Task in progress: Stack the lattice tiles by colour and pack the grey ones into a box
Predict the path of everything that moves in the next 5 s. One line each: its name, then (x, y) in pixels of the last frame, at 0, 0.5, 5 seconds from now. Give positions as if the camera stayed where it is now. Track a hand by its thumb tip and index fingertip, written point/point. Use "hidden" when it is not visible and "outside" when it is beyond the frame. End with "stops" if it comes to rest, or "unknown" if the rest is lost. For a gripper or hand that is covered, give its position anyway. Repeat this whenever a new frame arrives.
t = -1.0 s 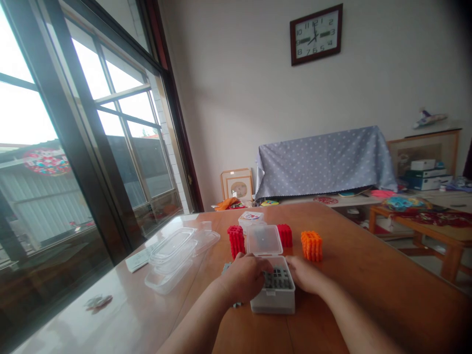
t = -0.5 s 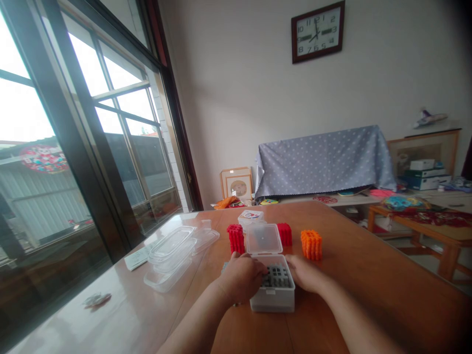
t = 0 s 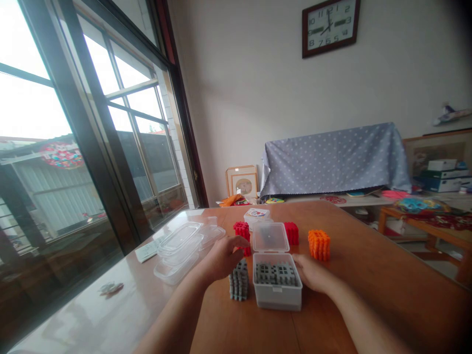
left hand: (239, 253)/(251, 250) (234, 277)/(241, 258) (241, 267)/(247, 256)

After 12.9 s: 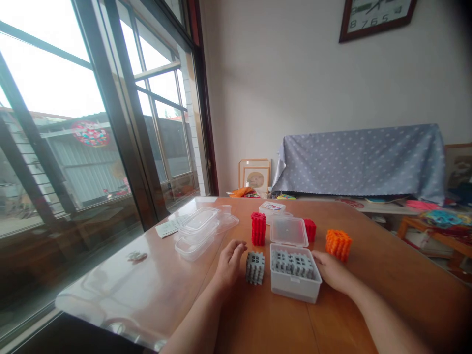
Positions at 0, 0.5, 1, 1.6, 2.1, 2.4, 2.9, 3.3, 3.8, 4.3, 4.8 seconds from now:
grey lattice tile: (255, 259) (255, 259) (255, 258) (253, 259) (252, 258) (251, 252) (255, 248) (277, 261) (273, 262) (270, 259) (270, 259)
left hand: (243, 244)/(247, 247) (249, 254)/(250, 247) (251, 270)/(250, 252) (246, 258)/(245, 249) (241, 255)/(244, 250) (242, 250)/(242, 248) (241, 250)/(242, 245) (242, 246)/(242, 247) (244, 250)/(246, 252) (244, 253)/(246, 251) (246, 273)/(250, 255)
right hand: (305, 261)/(304, 264) (324, 241)/(321, 239) (292, 234)/(290, 233) (257, 251)/(253, 243) (253, 269)/(244, 255) (251, 262)/(243, 243) (258, 244)/(255, 244) (280, 260)/(280, 264) (273, 262)/(281, 278) (276, 253)/(277, 266) (275, 247)/(277, 258)

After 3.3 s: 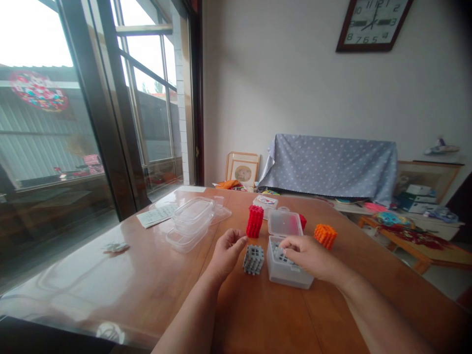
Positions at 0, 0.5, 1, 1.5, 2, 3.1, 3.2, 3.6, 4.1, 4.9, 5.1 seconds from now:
grey lattice tile: (255, 253) (255, 253) (255, 253) (255, 252) (258, 246) (281, 250) (281, 251) (281, 252) (280, 250) (280, 250) hidden
grey lattice tile: hidden hidden hidden hidden hidden (256, 253) (256, 253) (256, 253) (256, 253) (256, 245) (263, 245)
left hand: (248, 238)/(246, 239) (248, 242)/(248, 244) (248, 245)/(248, 243) (249, 265)/(253, 247) (254, 257)/(254, 237) (252, 246)/(250, 235) (252, 247)/(250, 236) (251, 246)/(251, 238) (252, 253)/(253, 241) (252, 258)/(253, 236) (257, 258)/(256, 232)
right hand: (285, 251)/(283, 256) (279, 254)/(286, 268) (283, 245)/(281, 257) (283, 239)/(281, 250) (273, 235)/(269, 234) (290, 256)/(284, 255) (290, 257)/(283, 258) (290, 257)/(285, 263) (289, 257)/(283, 262) (285, 242)/(280, 242) (274, 238)/(269, 232)

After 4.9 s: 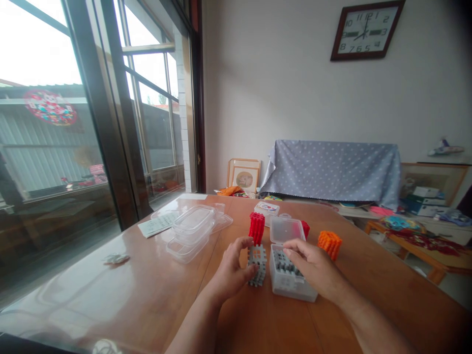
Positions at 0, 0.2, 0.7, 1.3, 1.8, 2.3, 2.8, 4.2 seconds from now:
grey lattice tile: (257, 255) (264, 254) (289, 254) (284, 258) (284, 260) (283, 260) (283, 260) hidden
grey lattice tile: hidden hidden (257, 263) (257, 263) (256, 264) (257, 265) (256, 262) (290, 258)
left hand: (253, 269)/(253, 245) (258, 269)/(256, 242) (256, 261)/(252, 238) (253, 262)/(254, 252) (256, 280)/(258, 255) (254, 280)/(258, 258) (252, 276)/(257, 253) (258, 261)/(256, 240)
right hand: (287, 252)/(282, 251) (275, 248)/(270, 240) (293, 250)/(291, 247) (292, 264)/(290, 268) (293, 266)/(292, 273) (291, 264)/(286, 267) (291, 263)/(286, 266) (298, 254)/(295, 255)

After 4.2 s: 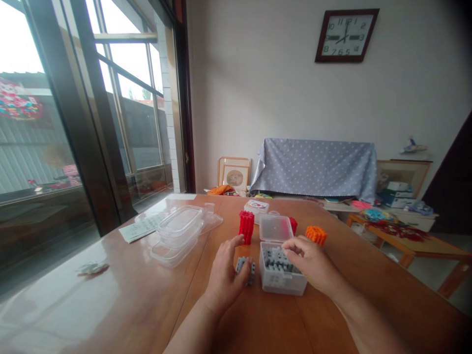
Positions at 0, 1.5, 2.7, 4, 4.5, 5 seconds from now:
left hand: (247, 261)/(245, 240) (264, 285)/(270, 262) (262, 273)/(265, 256) (243, 272)/(244, 257) (242, 272)/(244, 263) (239, 284)/(247, 272)
right hand: (287, 251)/(284, 253) (293, 261)/(285, 261) (303, 257)/(295, 253) (303, 246)/(299, 247) stops

